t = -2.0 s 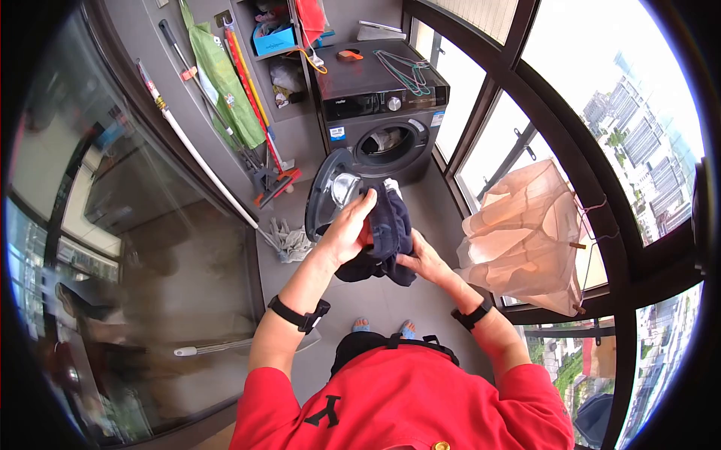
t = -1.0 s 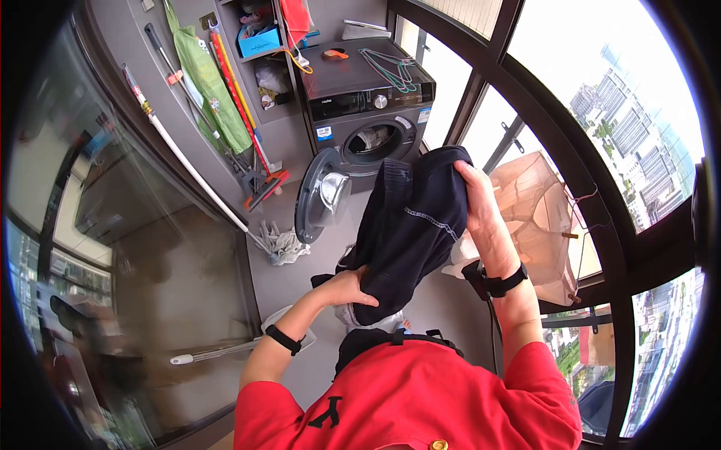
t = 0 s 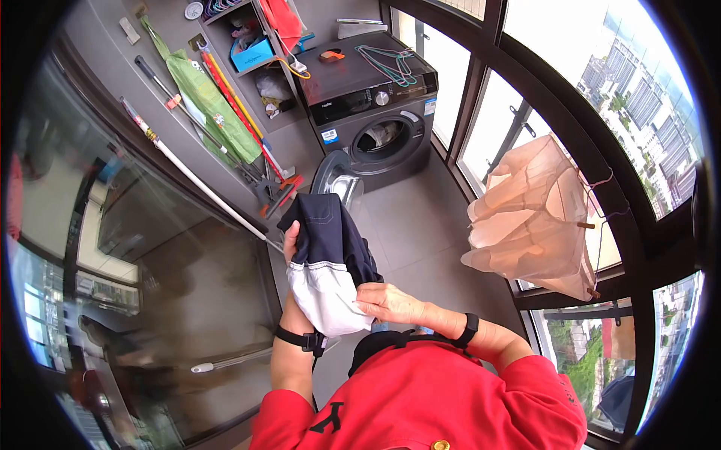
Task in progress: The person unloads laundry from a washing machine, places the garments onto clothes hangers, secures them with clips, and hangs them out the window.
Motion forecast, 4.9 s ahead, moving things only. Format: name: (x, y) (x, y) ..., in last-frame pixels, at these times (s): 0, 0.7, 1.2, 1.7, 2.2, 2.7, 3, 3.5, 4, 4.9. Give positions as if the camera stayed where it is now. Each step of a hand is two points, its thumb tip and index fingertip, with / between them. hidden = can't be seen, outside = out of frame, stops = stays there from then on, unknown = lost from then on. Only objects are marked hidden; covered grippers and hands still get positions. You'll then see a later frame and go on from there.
navy shorts with white pockets: (329, 261) (406, 289) (387, 270) (400, 240) (372, 251) (403, 252) (429, 222) (406, 205) (389, 225) (418, 150)
left hand: (291, 221)/(327, 206) (395, 279)/(413, 282) (317, 270)/(324, 268) (300, 240)/(318, 238) (390, 234)/(394, 230) (390, 256)/(383, 241) (393, 275)/(385, 265) (346, 219)/(333, 219) (320, 216)/(323, 213) (304, 126)/(318, 124)
right hand: (360, 307)/(356, 299) (379, 298)/(371, 284) (478, 237)/(474, 233) (521, 198)/(524, 189) (399, 258)/(406, 226) (414, 200)/(408, 186) (461, 175)/(454, 157) (493, 159)/(487, 157) (474, 141)/(468, 138) (524, 79)/(514, 72)

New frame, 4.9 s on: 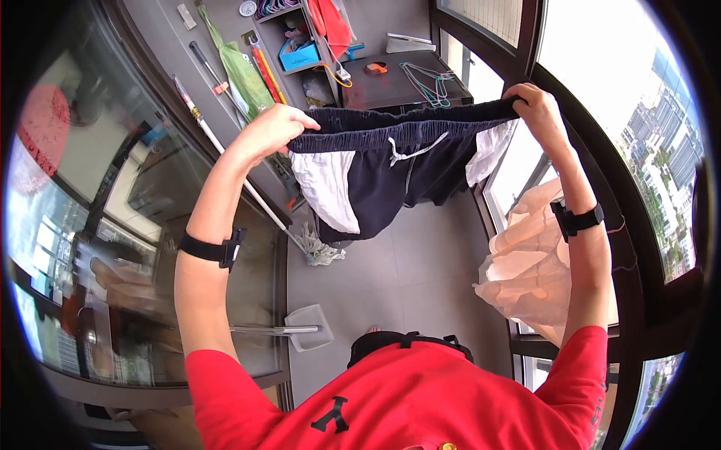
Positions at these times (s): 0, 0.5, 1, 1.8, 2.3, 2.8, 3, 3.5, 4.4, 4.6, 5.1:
navy shorts with white pockets: (397, 163) (416, 265) (408, 162) (370, 126) (383, 118) (387, 78) (386, 80) (381, 82) stops
pink wire hanger: (429, 83) (429, 83) (429, 83) (429, 83) (429, 83) (429, 83) (428, 78) (403, 80) (386, 87) stops
teal wire hanger: (431, 85) (431, 85) (431, 85) (431, 85) (431, 85) (431, 85) (431, 85) (431, 85) (431, 85) (428, 80) (430, 55)
left hand: (299, 130)/(314, 129) (337, 222)/(346, 224) (302, 122)/(314, 128) (314, 101)/(327, 101) (344, 90)/(359, 81) (353, 71)/(358, 68) (352, 73)/(356, 71) (352, 76)/(356, 74) (352, 79)/(357, 76) (351, 81)/(355, 78) (346, 81)/(352, 77)
right hand: (523, 104)/(514, 97) (496, 200)/(491, 200) (519, 103)/(512, 108) (466, 90)/(457, 92) (427, 122)/(424, 131) (443, 87)/(446, 90) (443, 81)/(443, 83) (422, 85)/(422, 85) (441, 88)/(444, 88) (439, 84)/(440, 86) (442, 69)/(443, 69)

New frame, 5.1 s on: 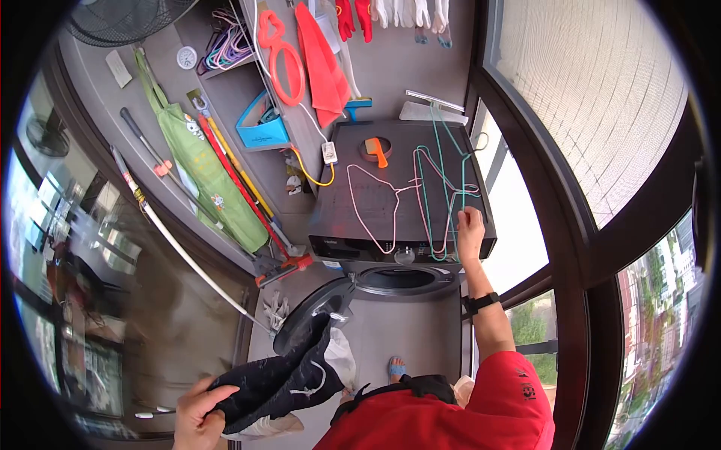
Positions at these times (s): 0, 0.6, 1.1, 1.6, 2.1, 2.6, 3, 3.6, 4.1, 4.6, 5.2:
navy shorts with white pockets: (287, 382) (205, 449) outside outside outside outside outside outside outside (209, 445) outside
teal wire hanger: (453, 174) (388, 283) (185, 342) (150, 364) (190, 422) (192, 431) (185, 412) (190, 420) (185, 414) (183, 399) (199, 403)
left hand: (216, 416)/(231, 391) (162, 445)/(178, 432) unknown
right hand: (462, 216)/(465, 213) (447, 350)/(415, 356) (240, 426)/(230, 427) outside outside outside (222, 442)/(202, 406) outside/(173, 419) (155, 436)/(174, 440) (156, 425)/(167, 423) (186, 435)/(175, 425)

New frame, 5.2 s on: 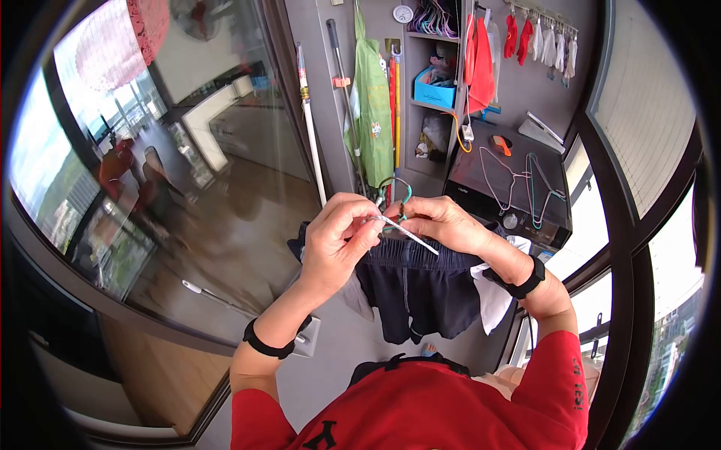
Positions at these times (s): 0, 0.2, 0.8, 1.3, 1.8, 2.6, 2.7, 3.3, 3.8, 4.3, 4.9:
navy shorts with white pockets: (411, 287) (405, 290) (403, 292) (417, 280) (406, 387) hidden hidden hidden hidden hidden hidden
teal wire hanger: (400, 219) (396, 225) (415, 235) (414, 236) (429, 343) hidden hidden hidden hidden hidden hidden
left hand: (378, 225)/(376, 213) (379, 210)/(379, 199) (384, 242)/(380, 224) (390, 244)/(383, 244) (405, 340)/(397, 330) unknown
right hand: (404, 227)/(391, 216) (402, 236)/(388, 230) (426, 234)/(410, 210) (514, 253)/(508, 228) outside/(481, 435) unknown

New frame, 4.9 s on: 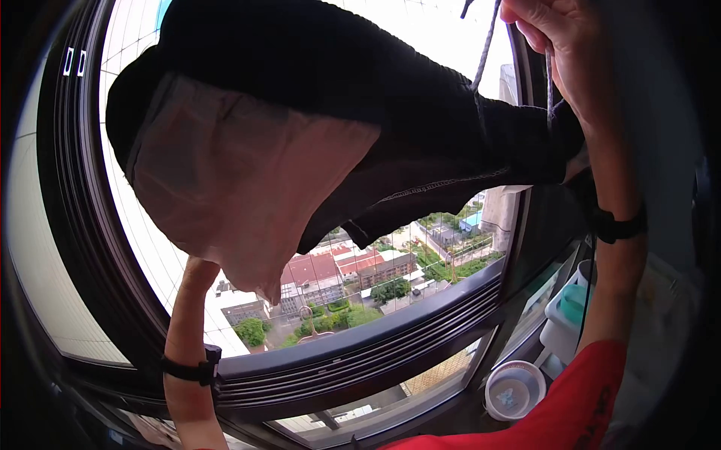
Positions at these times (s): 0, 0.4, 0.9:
navy shorts with white pockets: (332, 135) (366, 142) (464, 346)
teal wire hanger: outside hidden (649, 148)
left hand: (233, 237)/(231, 223) (224, 195)/(231, 195) (335, 216)/(314, 178)

